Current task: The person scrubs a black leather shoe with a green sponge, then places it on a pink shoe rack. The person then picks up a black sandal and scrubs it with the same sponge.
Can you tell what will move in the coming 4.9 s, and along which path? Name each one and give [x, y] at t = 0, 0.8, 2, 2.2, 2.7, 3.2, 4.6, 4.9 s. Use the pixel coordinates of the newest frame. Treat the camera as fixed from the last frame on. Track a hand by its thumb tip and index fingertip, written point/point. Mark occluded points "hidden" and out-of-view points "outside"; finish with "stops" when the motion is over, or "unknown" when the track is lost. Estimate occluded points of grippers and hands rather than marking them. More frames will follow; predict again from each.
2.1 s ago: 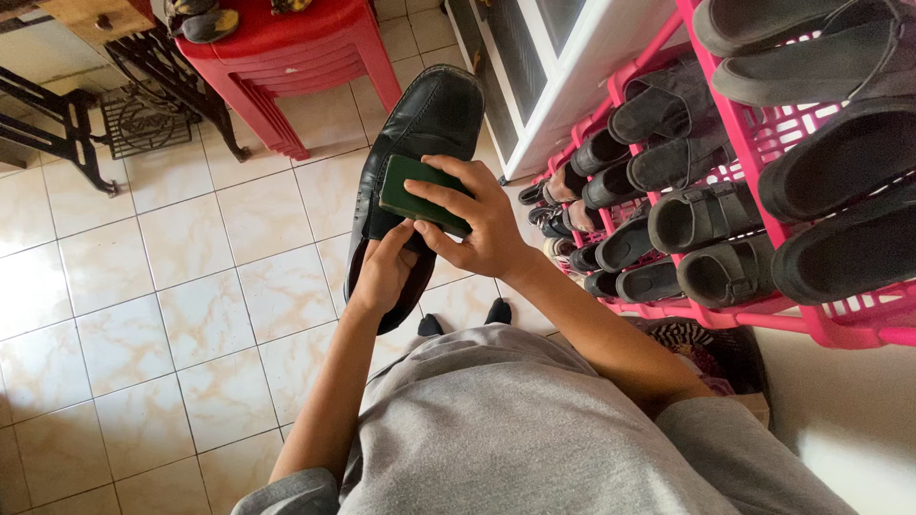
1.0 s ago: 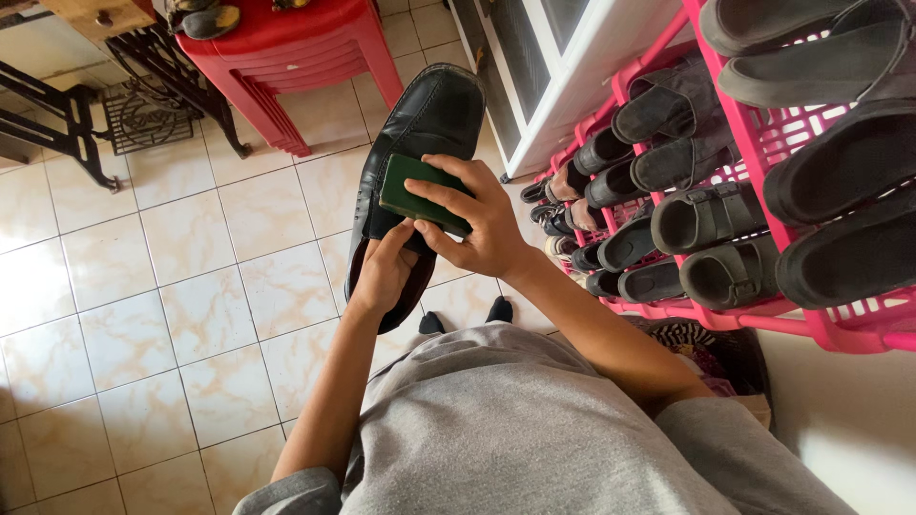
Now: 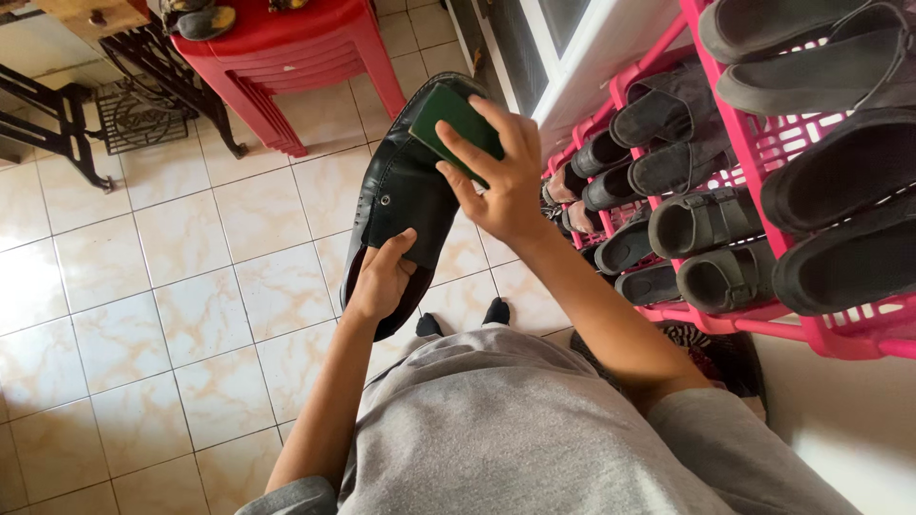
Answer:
black leather shoe: [408, 200] [402, 206] [394, 212] [396, 213] [394, 220] [392, 219] [400, 235] [406, 238]
green shoe brush: [457, 132] [454, 111] [414, 168] [463, 121] [461, 142] [446, 174] [443, 185] [444, 125]
left hand: [408, 235]/[422, 220] [414, 241]/[423, 238] [421, 256]/[428, 252] [420, 252]/[422, 258] [415, 258]/[419, 260] [409, 258]/[417, 257] [375, 254]/[390, 232] [373, 248]/[388, 234]
right hand: [441, 163]/[441, 125] [439, 142]/[432, 107] [398, 203]/[393, 172] [440, 154]/[444, 117] [437, 173]/[443, 137] [436, 214]/[432, 185] [427, 211]/[430, 175] [427, 159]/[431, 118]

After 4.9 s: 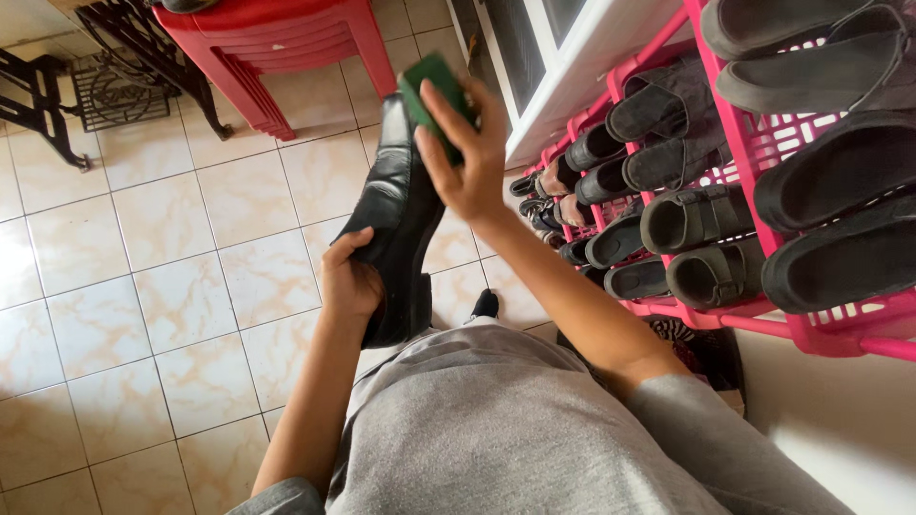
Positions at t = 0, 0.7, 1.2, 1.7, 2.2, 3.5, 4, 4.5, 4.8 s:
black leather shoe: [396, 222] [390, 211] [388, 198] [392, 213] [392, 229] [341, 219] [334, 205] [349, 209] [373, 241]
green shoe brush: [439, 104] [402, 171] [424, 134] [426, 124] [406, 163] [431, 245] [356, 238] [354, 246] [370, 141]
left hand: [363, 231]/[378, 218] [337, 203]/[362, 193] [288, 222]/[383, 195] [313, 244]/[394, 215] [420, 262]/[415, 240] [315, 187]/[304, 203] [273, 193]/[301, 214] [270, 181]/[300, 200] [272, 191]/[333, 233]
right hand: [421, 140]/[426, 97] [395, 207]/[384, 169] [410, 173]/[401, 134] [418, 157]/[403, 127] [400, 201]/[382, 173] [433, 283]/[414, 232] [349, 270]/[324, 243] [349, 279]/[326, 252] [351, 173]/[341, 133]

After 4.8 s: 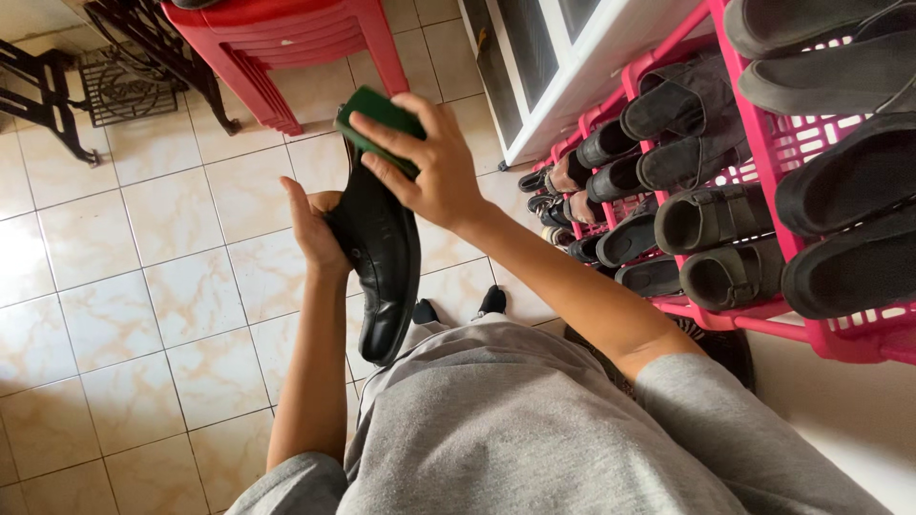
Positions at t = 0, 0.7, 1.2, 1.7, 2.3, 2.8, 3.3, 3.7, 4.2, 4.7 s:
black leather shoe: [381, 233] [387, 243] [391, 242] [389, 238] [378, 261] [370, 289] [320, 254] [298, 247] [298, 213] [291, 208]
green shoe brush: [382, 130] [402, 158] [417, 153] [424, 141] [383, 190] [386, 149] [383, 144] [358, 196] [318, 245] [308, 225]
left hand: [281, 181]/[340, 224] [306, 181]/[362, 225] [362, 194]/[351, 231] [372, 206]/[357, 230] [357, 233]/[339, 252] [372, 284]/[340, 291] [387, 236]/[350, 263] [330, 207]/[325, 201] [252, 253]/[310, 229] [353, 266]/[327, 249]
right hand: [362, 163]/[353, 122] [391, 200]/[385, 163] [404, 185]/[403, 145] [410, 170]/[408, 132] [380, 217]/[368, 183] [374, 186]/[369, 130] [391, 179]/[380, 110] [359, 234]/[360, 170] [314, 281]/[293, 247] [308, 249]/[280, 222]

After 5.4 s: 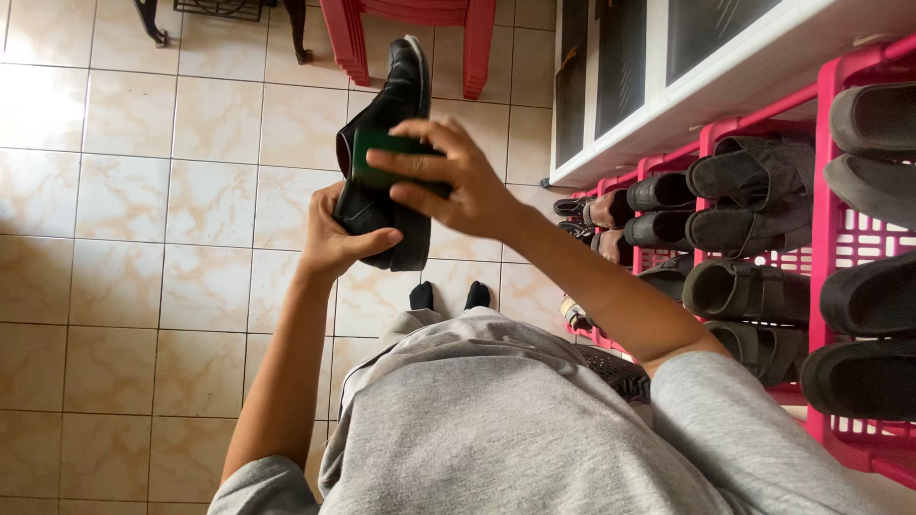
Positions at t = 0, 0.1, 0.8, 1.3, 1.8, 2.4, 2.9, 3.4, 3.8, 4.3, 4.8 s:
black leather shoe: [389, 157] [396, 165] [416, 190] [417, 203] [417, 197] [413, 195] [419, 198] [409, 187] [409, 206] [406, 228] [405, 231]
green shoe brush: [398, 162] [407, 128] [444, 105] [454, 118] [454, 110] [435, 173] [448, 172] [421, 209] [424, 189] [446, 170] [451, 155]
left hand: [397, 234]/[387, 203] [399, 241]/[392, 207] [421, 262]/[410, 238] [417, 288]/[408, 259] [422, 301]/[398, 268] [412, 298]/[409, 268] [405, 293]/[387, 268] [383, 197]/[403, 198] [373, 220]/[400, 225] [398, 233]/[420, 236] [398, 239]/[416, 245]
right hand: [398, 197]/[379, 159] [401, 159]/[387, 117] [422, 126]/[419, 89] [435, 135]/[433, 100] [437, 126]/[441, 93] [417, 208]/[427, 154] [450, 198]/[448, 141] [415, 238]/[406, 195] [406, 215]/[401, 183] [425, 198]/[424, 167] [432, 183]/[430, 153]

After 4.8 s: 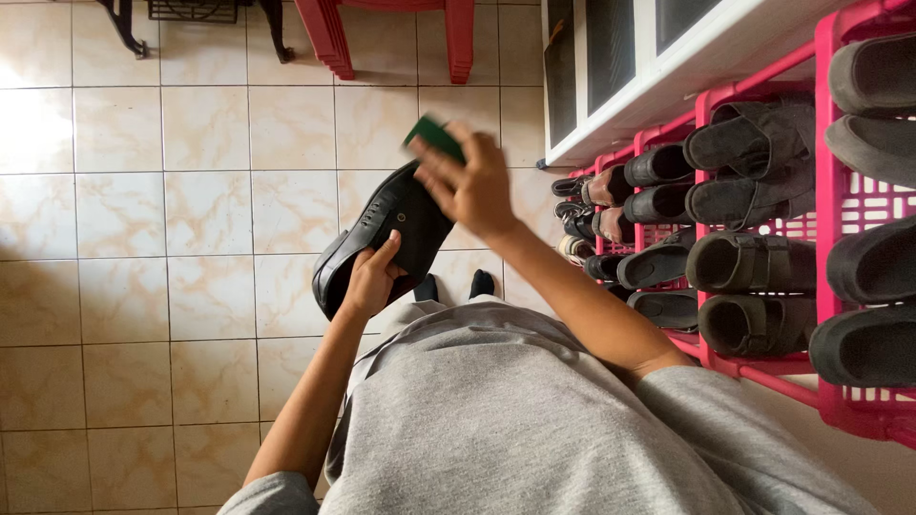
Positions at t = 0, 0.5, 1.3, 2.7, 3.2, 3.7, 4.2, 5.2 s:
black leather shoe: [398, 226] [401, 221] [396, 180] [409, 190] [399, 180] [418, 199] [432, 197] [419, 167]
green shoe brush: [437, 146] [466, 129] [437, 185] [510, 168] [473, 179] [421, 145] [472, 143] [472, 147]
left hand: [392, 235]/[411, 239] [389, 224]/[404, 227] [351, 201]/[385, 192] [425, 225]/[425, 201] [410, 223]/[411, 194] [428, 246]/[435, 226] [434, 224]/[414, 160] [392, 165]/[408, 140]
right hand: [420, 176]/[415, 146] [457, 146]/[452, 117] [423, 217]/[423, 183] [498, 194]/[485, 162] [463, 213]/[450, 176] [398, 192]/[403, 124] [445, 185]/[475, 98] [457, 176]/[467, 131]

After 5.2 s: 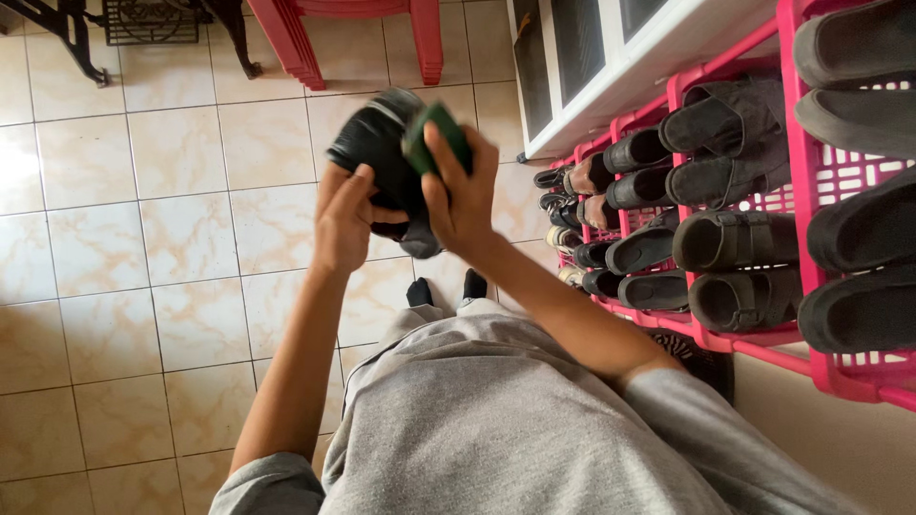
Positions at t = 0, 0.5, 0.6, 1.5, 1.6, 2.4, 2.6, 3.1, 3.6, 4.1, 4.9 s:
black leather shoe: [389, 169] [362, 164] [349, 159] [393, 205] [399, 201] [468, 198] [494, 193] [582, 196] [856, 175] outside outside
green shoe brush: [437, 143] [409, 187] [398, 185] [409, 152] [427, 118] [520, 104] [558, 111] [644, 192] [800, 282] outside outside
left hand: [361, 169]/[376, 142] [282, 155]/[365, 142] [265, 170]/[355, 156] [391, 244]/[356, 256] [395, 255]/[357, 265] [451, 239]/[399, 231] [467, 233]/[423, 220] [554, 232]/[515, 208] [737, 283]/[714, 233] outside outside
right hand: [425, 173]/[429, 128] [389, 219]/[385, 170] [382, 220]/[375, 172] [415, 169]/[401, 129] [429, 129]/[422, 91] [524, 101]/[520, 80] [565, 107]/[560, 88] [671, 185]/[647, 148] [714, 289]/[850, 241] outside outside

